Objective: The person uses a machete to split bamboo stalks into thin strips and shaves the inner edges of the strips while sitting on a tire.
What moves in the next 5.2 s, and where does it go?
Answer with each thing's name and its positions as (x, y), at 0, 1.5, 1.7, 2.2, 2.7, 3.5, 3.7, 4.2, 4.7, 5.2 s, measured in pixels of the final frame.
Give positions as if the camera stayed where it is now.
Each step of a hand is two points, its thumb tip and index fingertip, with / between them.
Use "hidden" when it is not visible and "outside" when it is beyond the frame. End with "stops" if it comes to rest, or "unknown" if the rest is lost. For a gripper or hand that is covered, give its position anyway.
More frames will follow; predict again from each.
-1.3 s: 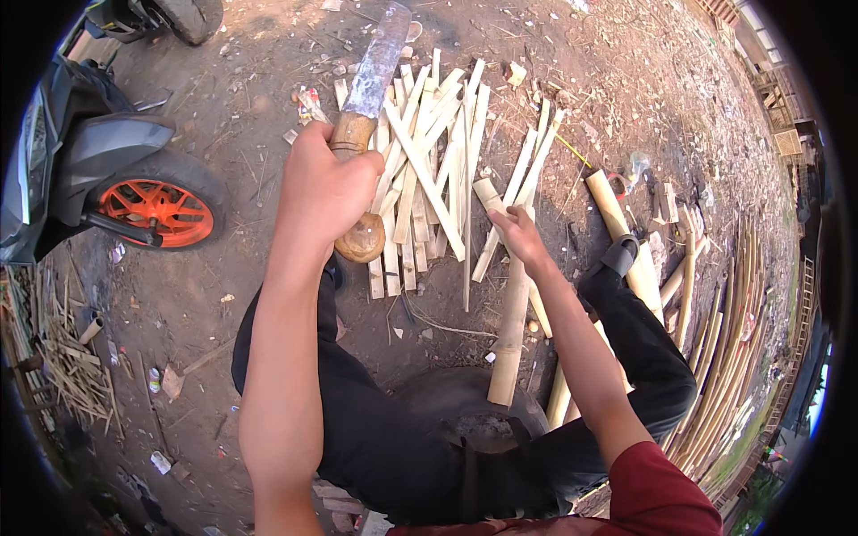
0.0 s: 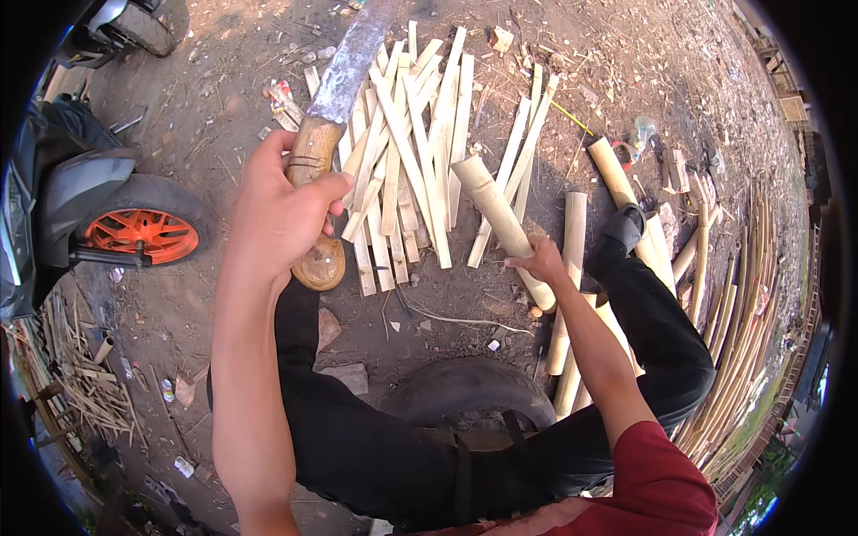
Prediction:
machete with wooden handle: (328, 107) (559, 210) (567, 213) (535, 194) (559, 221) (573, 244) (574, 246) (568, 242) (562, 220) (565, 220)
curved split bamboo section: (503, 230) (516, 203) (536, 213) (544, 221) (543, 228) (544, 235) (545, 236) (546, 234) (548, 219) (549, 226)
left hand: (350, 175)/(325, 150) (469, 282)/(467, 241) (470, 297)/(465, 261) (493, 292)/(460, 285) (474, 302)/(451, 287) (499, 318)/(456, 307) (499, 317)/(455, 312) (494, 318)/(458, 312) (479, 291)/(442, 292) (476, 294)/(454, 281)
right hand: (508, 264)/(520, 247) (510, 207)/(530, 197) (520, 235)/(542, 216) (529, 222)/(542, 209) (531, 242)/(544, 231) (533, 262)/(550, 245) (533, 264)/(550, 246) (535, 260)/(549, 246) (545, 290)/(582, 295) (523, 326)/(533, 325)

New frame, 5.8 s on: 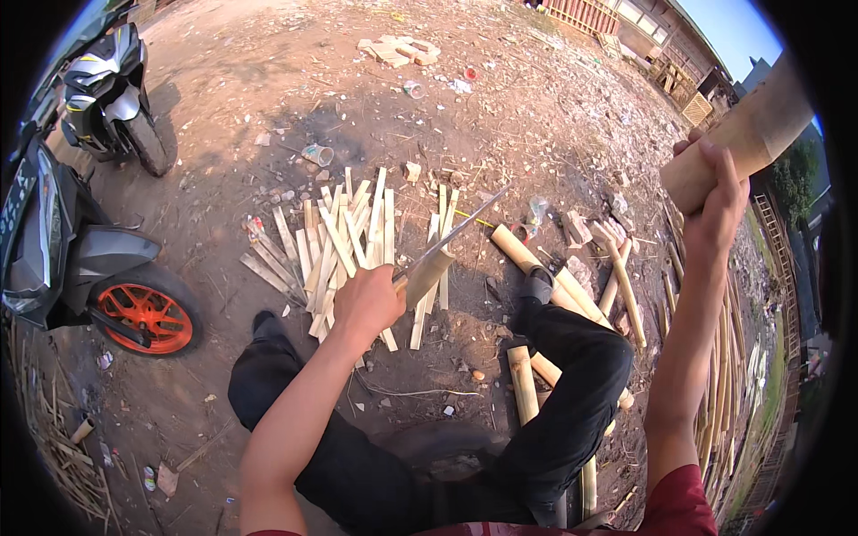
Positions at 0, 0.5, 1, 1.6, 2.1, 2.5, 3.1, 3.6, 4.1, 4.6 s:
machete with wooden handle: (437, 247) (431, 268) (428, 247) (428, 253) (446, 247) (452, 254) (433, 254) (425, 257) (412, 266) (414, 262)
curved split bamboo section: (425, 275) (428, 285) (419, 277) (418, 280) (437, 270) (445, 272) (428, 272) (424, 276) (417, 277) (422, 271)
bamboo pole mallet: (751, 131) (459, 209) (711, 161) (739, 113) (579, 86) (479, 170) (698, 97) (656, 98) (434, 242) (555, 172)
left hand: (400, 294)/(386, 287) (397, 300)/(389, 294) (389, 295)/(382, 288) (390, 298)/(381, 292) (407, 288)/(399, 284) (411, 294)/(407, 286) (395, 293)/(390, 284) (390, 296)/(381, 290) stops
right hand: (706, 139)/(705, 129) (488, 302)/(498, 294) (595, 209)/(611, 180) (677, 140)/(679, 123) (570, 246)/(572, 233) (514, 299)/(526, 280) (568, 239)/(573, 226) (604, 224)/(608, 209) (493, 342)/(494, 333) (507, 297)/(519, 277)

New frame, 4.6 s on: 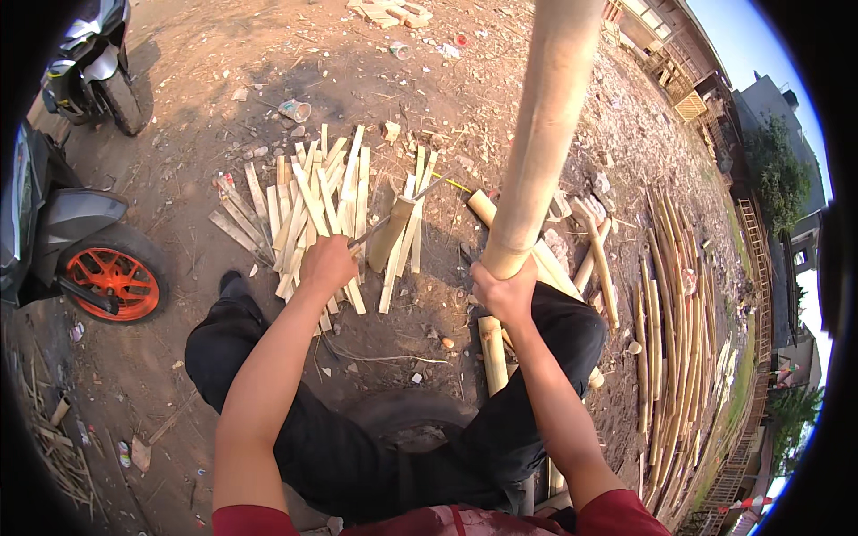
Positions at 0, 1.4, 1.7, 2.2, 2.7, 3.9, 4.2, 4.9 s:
machete with wooden handle: (382, 222) (390, 219) (372, 229) (386, 234) (369, 242) (369, 255) stops
curved split bamboo section: (390, 232) (389, 224) (376, 224) (393, 229) (378, 233) (396, 227) (398, 218) (400, 205)
bamboo pole mallet: (544, 127) (524, 155) (439, 196) (475, 169) (617, 95) (408, 241) (489, 113) (494, 106)
left hand: (350, 260)/(342, 253) (350, 259)/(342, 251) (342, 264)/(333, 255) (348, 269)/(339, 261) (336, 275)/(331, 270) (344, 277)/(341, 273) (352, 278)/(348, 273) (357, 273)/(355, 269)
right hand: (478, 263)/(492, 243) (475, 272)/(495, 248) (454, 319)/(468, 295) (454, 298)/(470, 278) (543, 147)/(548, 137) (437, 321)/(453, 306) (474, 230)/(486, 215) (471, 222)/(476, 211)

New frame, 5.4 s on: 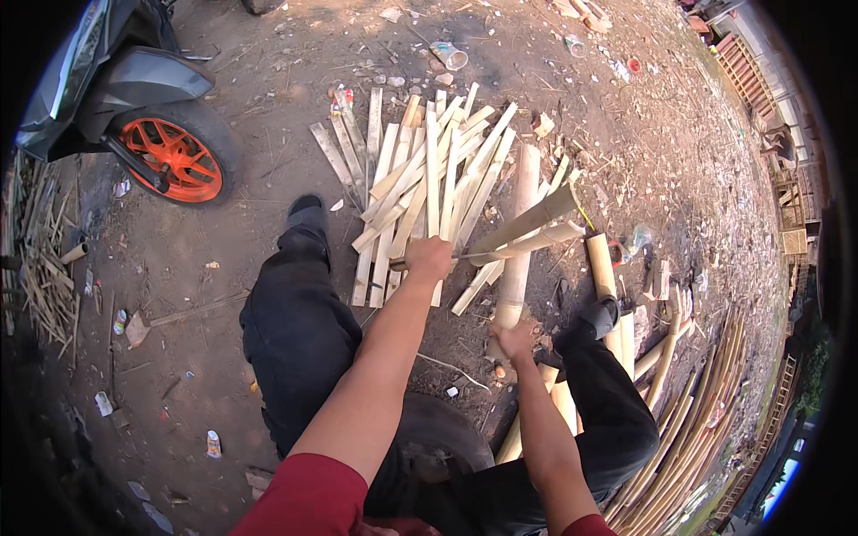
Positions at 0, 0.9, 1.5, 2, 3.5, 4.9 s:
machete with wooden handle: (472, 255) (461, 256) (527, 194) (466, 164) (491, 188) (538, 237)
curved split bamboo section: (526, 230) (500, 231) (533, 137) (467, 148) (531, 157) (582, 187)
bamboo pole mallet: (519, 248) (492, 281) (641, 196) (629, 240) (619, 195) (659, 180)
left hand: (438, 266)/(438, 260) (429, 266)/(425, 259) (492, 217)/(479, 210) (465, 204)/(453, 197) (489, 220)/(471, 225) (530, 264)/(520, 270)
right hand: (492, 329)/(497, 323) (477, 348)/(488, 348) (576, 338)/(589, 325) (574, 327)/(575, 322) (545, 326)/(553, 316) (570, 369)/(600, 351)

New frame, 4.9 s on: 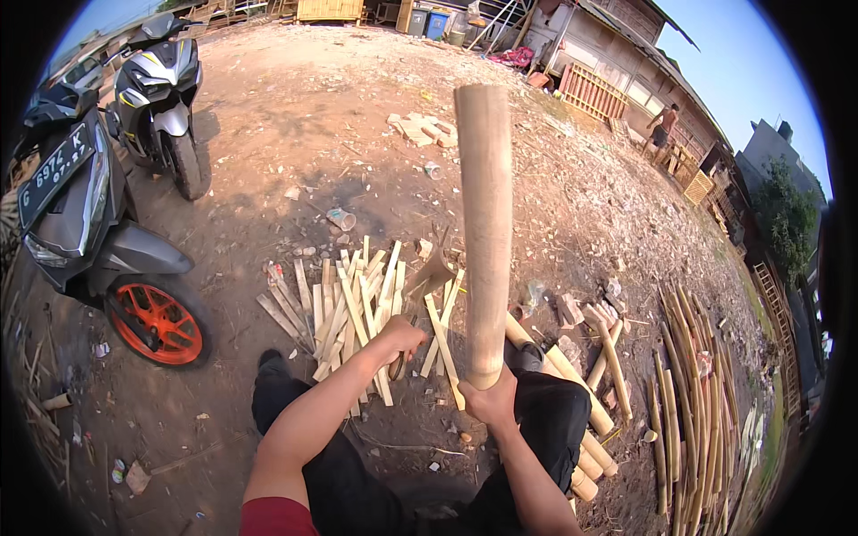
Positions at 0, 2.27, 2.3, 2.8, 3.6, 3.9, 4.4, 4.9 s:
machete with wooden handle: (416, 319) (317, 296) (316, 296) (311, 286) (284, 277) (295, 270) (341, 278) (340, 299)
bamboo pole mallet: (488, 241) (472, 382) stops
thin bamboo strip: (444, 351) (428, 359) (426, 361) (393, 371) (339, 320) (357, 332) stops
small bunch of bamboo strips: (442, 319) (442, 319) (442, 319) (410, 320) hidden hidden hidden hidden
left hand: (419, 338)/(414, 343) (325, 328)/(318, 325) (323, 329)/(317, 325) (318, 316)/(312, 315) (291, 306)/(286, 309) (294, 305)/(289, 309) (337, 305)/(333, 307) (345, 317)/(340, 315)
right hand: (463, 376)/(481, 358) (415, 359)/(441, 354) (415, 360)/(439, 355) (386, 361)/(407, 361) (358, 328)/(363, 324) (370, 389)/(369, 373) (477, 456)/(458, 431) (561, 421)/(559, 425)

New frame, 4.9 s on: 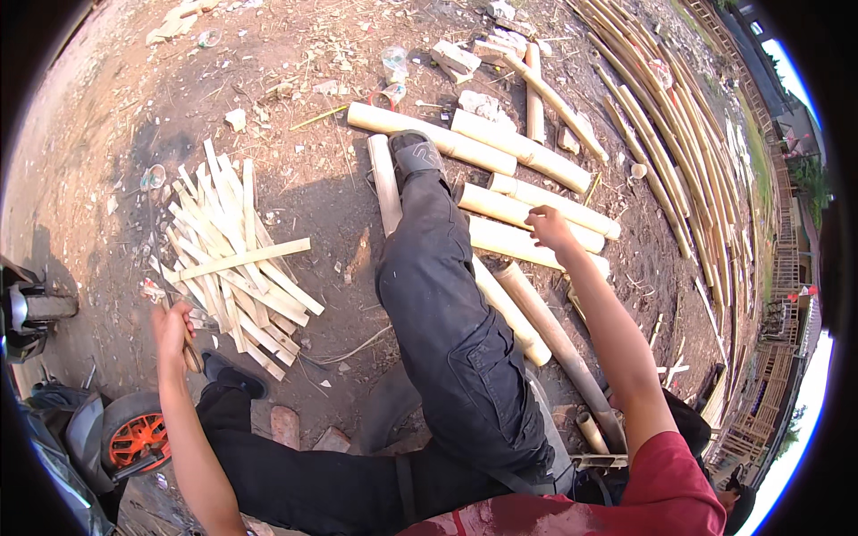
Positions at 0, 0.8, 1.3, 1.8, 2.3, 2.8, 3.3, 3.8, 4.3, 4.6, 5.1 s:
machete with wooden handle: (166, 297) (174, 302) (182, 268) (165, 260) (148, 287) (222, 260) (251, 268) (149, 309) (136, 322) (140, 312) (137, 311)
thick hollow bamboo tube: (523, 150) (508, 151) (517, 122) (477, 34) (306, 225) (300, 217) (296, 247) (327, 231) (310, 242) (280, 234) (275, 254)
left hand: (185, 305)/(182, 308) (190, 370)/(185, 367) (207, 313)/(199, 307) (193, 310)/(187, 307) (187, 344)/(179, 334) (232, 335)/(221, 325) (256, 356)/(245, 354) (173, 358)/(184, 362) (162, 373)/(176, 382) (166, 371)/(175, 378) (164, 406)/(171, 402)
right hand: (527, 218)/(528, 218) (518, 171)/(518, 143) (528, 164)/(548, 133) (450, 111)/(449, 76) (304, 278)/(307, 239) (300, 264)/(302, 223) (296, 291)/(297, 241) (335, 193)/(351, 180) (320, 202)/(340, 189) (278, 243)/(294, 199) (311, 234)/(293, 260)

